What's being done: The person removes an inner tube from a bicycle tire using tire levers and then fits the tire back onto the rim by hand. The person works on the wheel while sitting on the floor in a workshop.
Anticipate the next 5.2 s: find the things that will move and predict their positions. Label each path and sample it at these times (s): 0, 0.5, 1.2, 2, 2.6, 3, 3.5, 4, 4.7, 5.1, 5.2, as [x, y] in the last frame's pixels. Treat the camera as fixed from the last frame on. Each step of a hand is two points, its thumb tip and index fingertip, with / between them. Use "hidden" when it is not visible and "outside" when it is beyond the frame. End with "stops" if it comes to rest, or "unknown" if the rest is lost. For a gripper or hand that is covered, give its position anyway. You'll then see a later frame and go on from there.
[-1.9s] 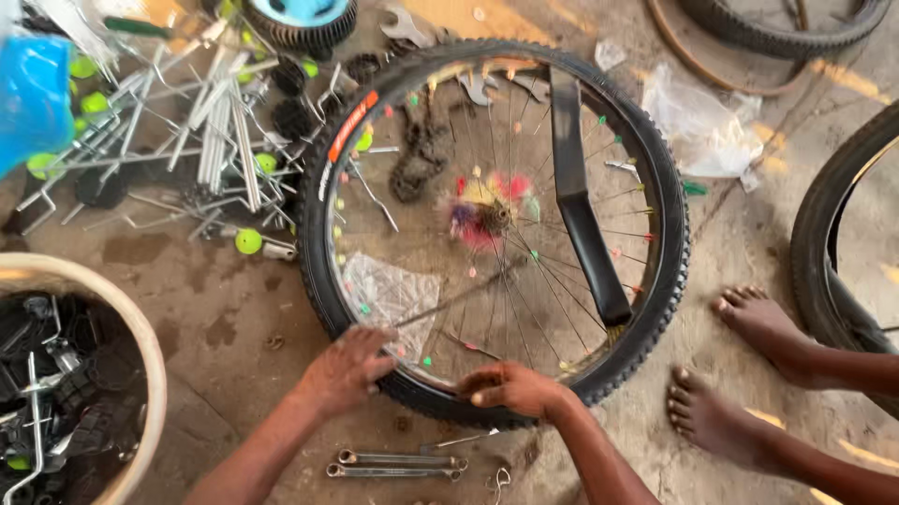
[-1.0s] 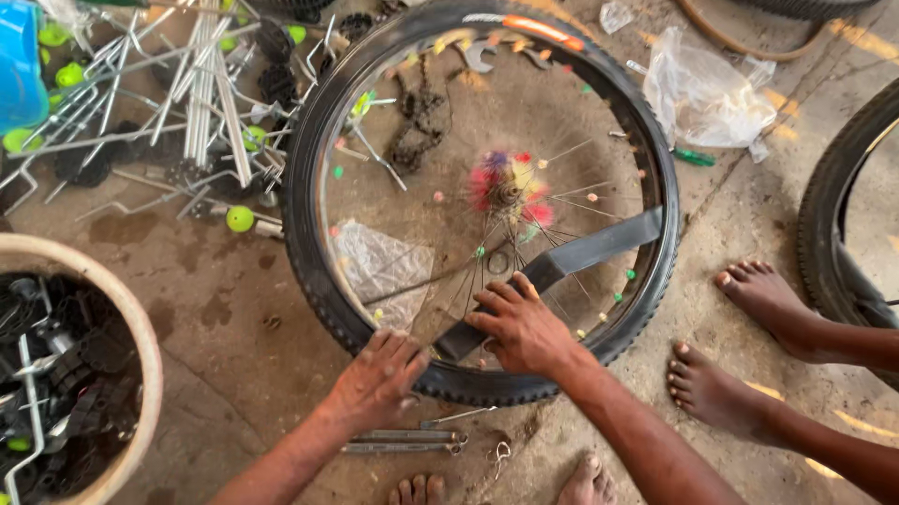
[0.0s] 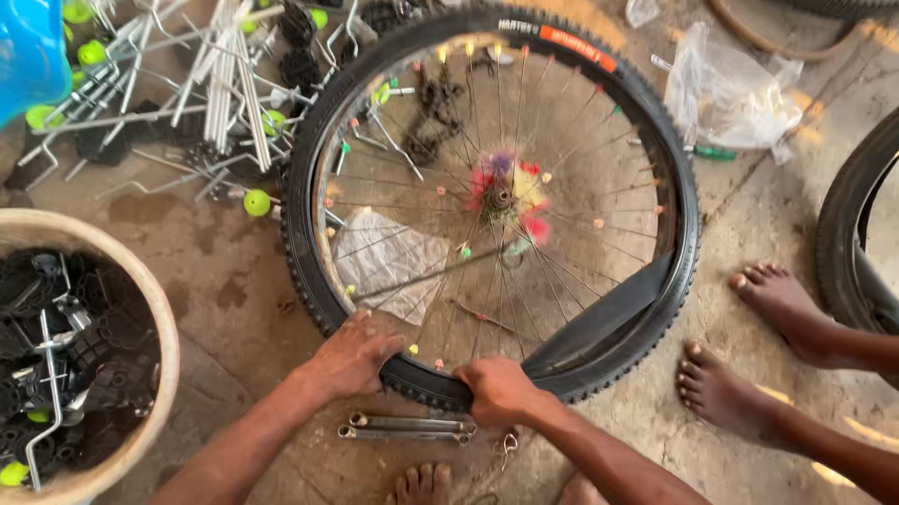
black rubber inner tube: [597, 323] [586, 335] [589, 329] [575, 344] [579, 349] [579, 352] [581, 354] hidden hidden hidden hidden
left hand: [381, 374]/[407, 341] [400, 391]/[422, 354] [418, 394]/[430, 352] [401, 390]/[426, 352] [395, 391]/[426, 355] [393, 385]/[419, 352] [392, 375]/[410, 359] [393, 393]/[427, 355] [397, 354]/[412, 329] [382, 356]/[399, 340] [385, 358]/[401, 341]
right hand: [474, 405]/[462, 391] [458, 401]/[454, 386] [440, 396]/[437, 367] [505, 400]/[476, 370] [480, 400]/[470, 382] [486, 406]/[466, 375] [484, 406]/[472, 387] [432, 398]/[428, 371] [493, 386]/[478, 354] [476, 401]/[468, 351] [483, 399]/[482, 354]

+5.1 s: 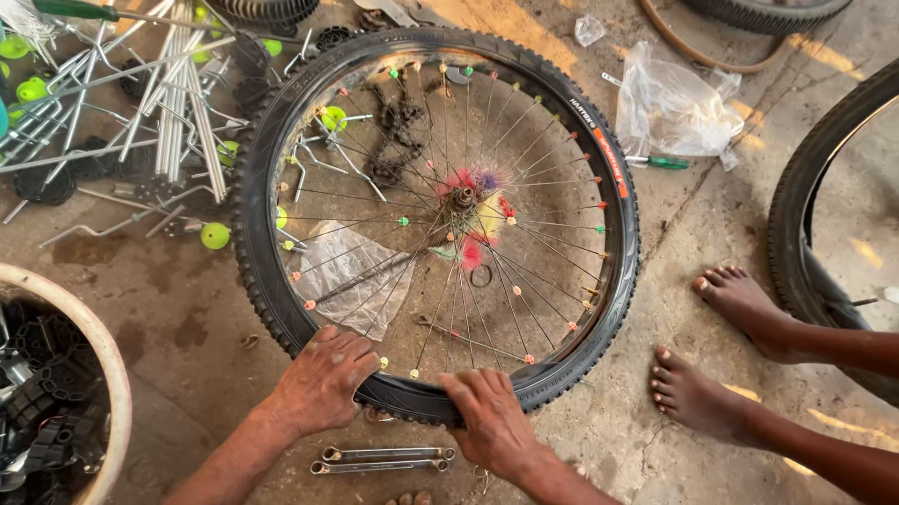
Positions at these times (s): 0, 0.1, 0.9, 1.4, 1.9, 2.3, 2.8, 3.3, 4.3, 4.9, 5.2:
bicycle wheel with black knobby tire and colorful spoke beads: [442, 220] [441, 221] [448, 232] [460, 224] [461, 222] [469, 225] [464, 226] [470, 224] [458, 224] [529, 276] [544, 298]
left hand: [353, 386]/[369, 368] [355, 387]/[371, 369] [352, 388]/[360, 372] [364, 400]/[386, 373] [393, 413]/[416, 379] [391, 401]/[408, 380] [424, 425]/[427, 373] [363, 390]/[384, 363] [395, 428]/[409, 392] [391, 428]/[415, 399] [405, 435]/[423, 408]
right hand: [452, 424]/[441, 374] [459, 422]/[454, 376] [470, 440]/[450, 383] [471, 425]/[464, 416] [444, 408]/[433, 380] [458, 416]/[438, 398] [439, 397]/[433, 385] [414, 418]/[400, 388] [454, 411]/[433, 389] [455, 451]/[424, 425] [432, 470]/[422, 434]

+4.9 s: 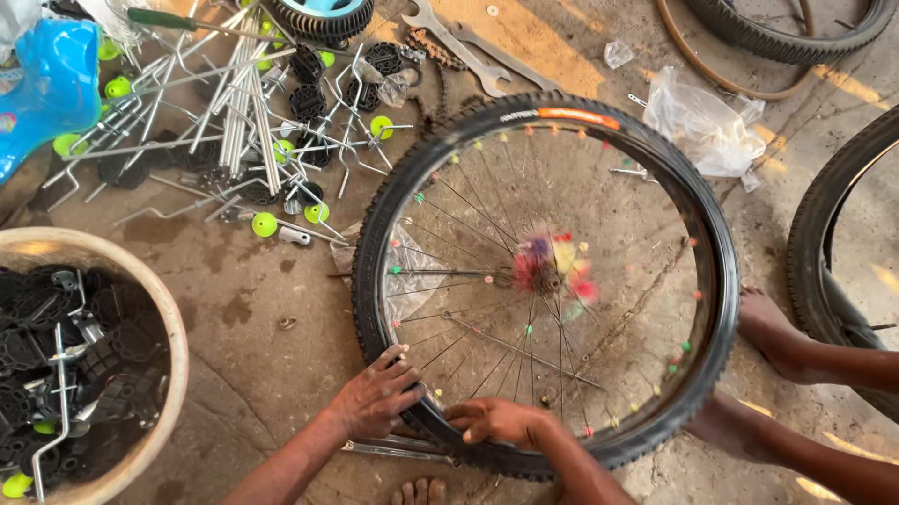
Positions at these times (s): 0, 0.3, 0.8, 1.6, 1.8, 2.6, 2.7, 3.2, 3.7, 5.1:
bicycle wheel with black knobby tire and colorful spoke beads: [545, 282] [559, 304] [557, 307] [537, 244] [532, 247] [532, 254] [534, 254] [531, 253] [529, 241] [645, 279]
left hand: [409, 413]/[432, 388] [422, 419]/[440, 395] [482, 490]/[498, 444] [408, 346]/[443, 320] [407, 358]/[435, 341] [408, 377]/[427, 355] [408, 378]/[427, 360] [418, 409]/[462, 379] [421, 382]/[441, 368] [467, 315]/[398, 171]
right hand: [467, 442]/[438, 416] [443, 459]/[435, 426] [485, 434]/[482, 423] [478, 361]/[457, 348] [477, 394]/[454, 374] [432, 402]/[429, 374] [432, 403]/[431, 375] [490, 412]/[477, 392] [480, 408]/[459, 393] [620, 212]/[613, 183]

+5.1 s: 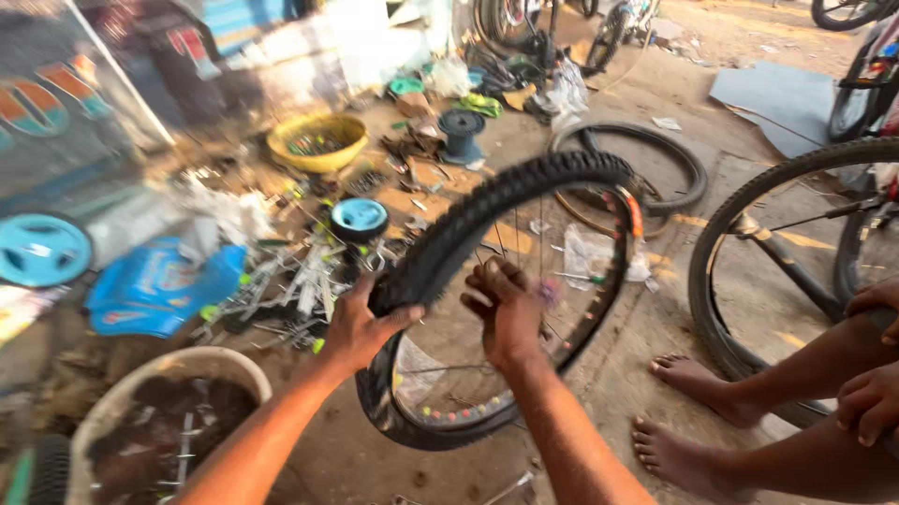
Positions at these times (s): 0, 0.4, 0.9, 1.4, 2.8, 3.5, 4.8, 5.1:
bicycle wheel with black knobby tire and colorful spoke beads: [506, 297] [533, 310] [515, 306] [528, 320] [522, 330] [511, 334] [489, 345] [478, 343]
left hand: [425, 306]/[398, 267] [467, 312]/[449, 276] [458, 315]/[430, 255] [444, 310]/[422, 270] [419, 354]/[396, 317] [429, 361]/[401, 326] [414, 359]/[391, 303] [390, 344]/[375, 302]
right hand: [489, 273]/[488, 265] [480, 301]/[481, 294] [451, 324]/[447, 305] [416, 357]/[412, 321] [516, 335]/[498, 280] [526, 334]/[504, 283] [485, 322]/[451, 300] [458, 274]/[424, 252]

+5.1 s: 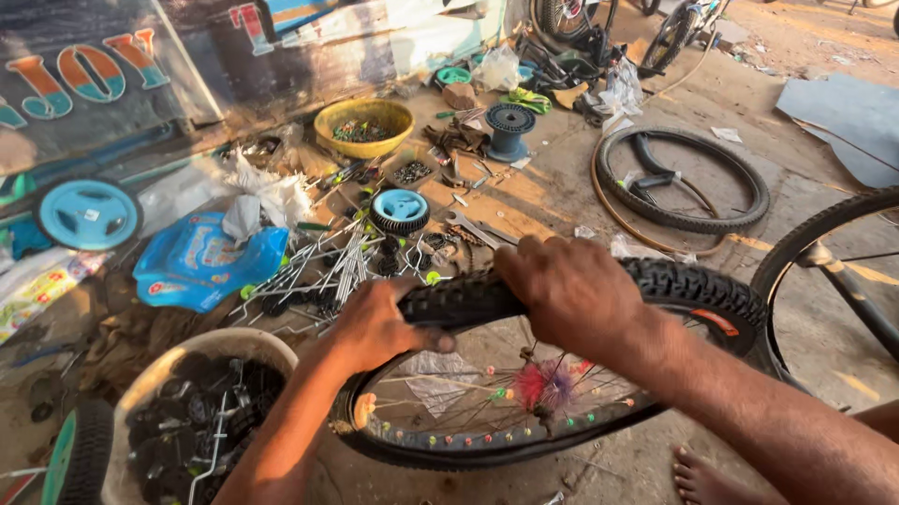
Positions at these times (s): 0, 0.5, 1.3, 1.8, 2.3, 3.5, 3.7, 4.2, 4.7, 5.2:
bicycle wheel with black knobby tire and colorful spoke beads: [545, 365] [546, 376] [527, 365] [548, 349] [537, 327] [606, 343] [611, 329] [634, 333] [620, 318] [617, 324]
left hand: [449, 354]/[431, 305] [461, 344]/[445, 273] [470, 325]/[457, 273] [386, 361]/[361, 312] [419, 302]/[404, 259] [504, 331]/[510, 276] [499, 311]/[488, 253] [502, 348]/[510, 305] [481, 312]/[467, 274] [479, 317]/[456, 282]
right hand: [532, 290]/[498, 262] [501, 330]/[479, 297] [529, 319]/[498, 274] [551, 274]/[566, 216] [573, 272]/[598, 182] [552, 300]/[565, 270] [555, 275]/[559, 227] [550, 303]/[555, 273] [503, 339]/[509, 330] [457, 366]/[444, 343]

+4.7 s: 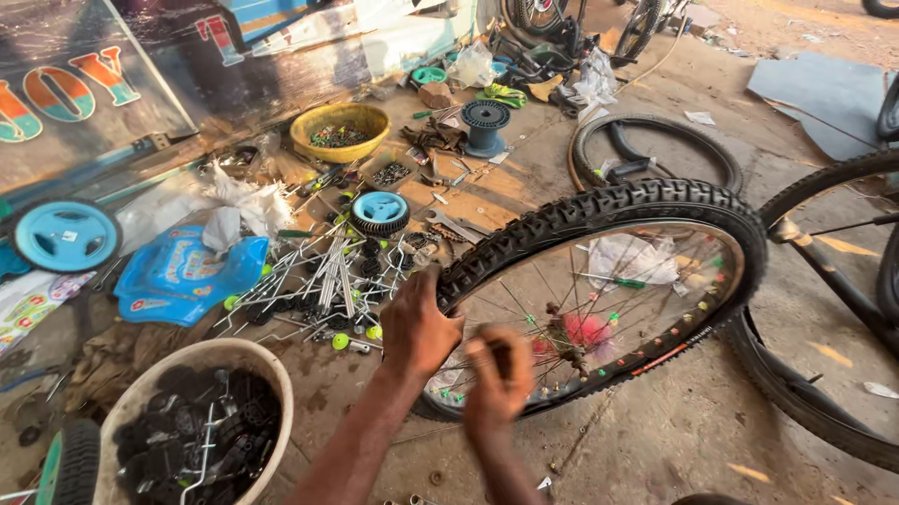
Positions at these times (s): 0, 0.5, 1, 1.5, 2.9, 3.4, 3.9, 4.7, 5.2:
bicycle wheel with black knobby tire and colorful spoke beads: [586, 303] [585, 309] [567, 311] [611, 326] [612, 317] [611, 326] [622, 361] [635, 381] [641, 355]
left hand: [454, 306]/[437, 270] [452, 311]/[426, 278] [438, 341]/[424, 312] [459, 360]/[440, 292] [478, 319]/[462, 273] [475, 330]/[444, 285] [443, 335]/[426, 286] [464, 345]/[457, 310] [482, 347]/[478, 310]
right hand: [473, 330]/[478, 321] [434, 360]/[421, 339] [407, 370]/[403, 342] [407, 358]/[407, 356] [451, 359]/[451, 346] [435, 394]/[428, 370] [420, 380]/[412, 366] [443, 361]/[444, 346] [446, 363]/[451, 354]

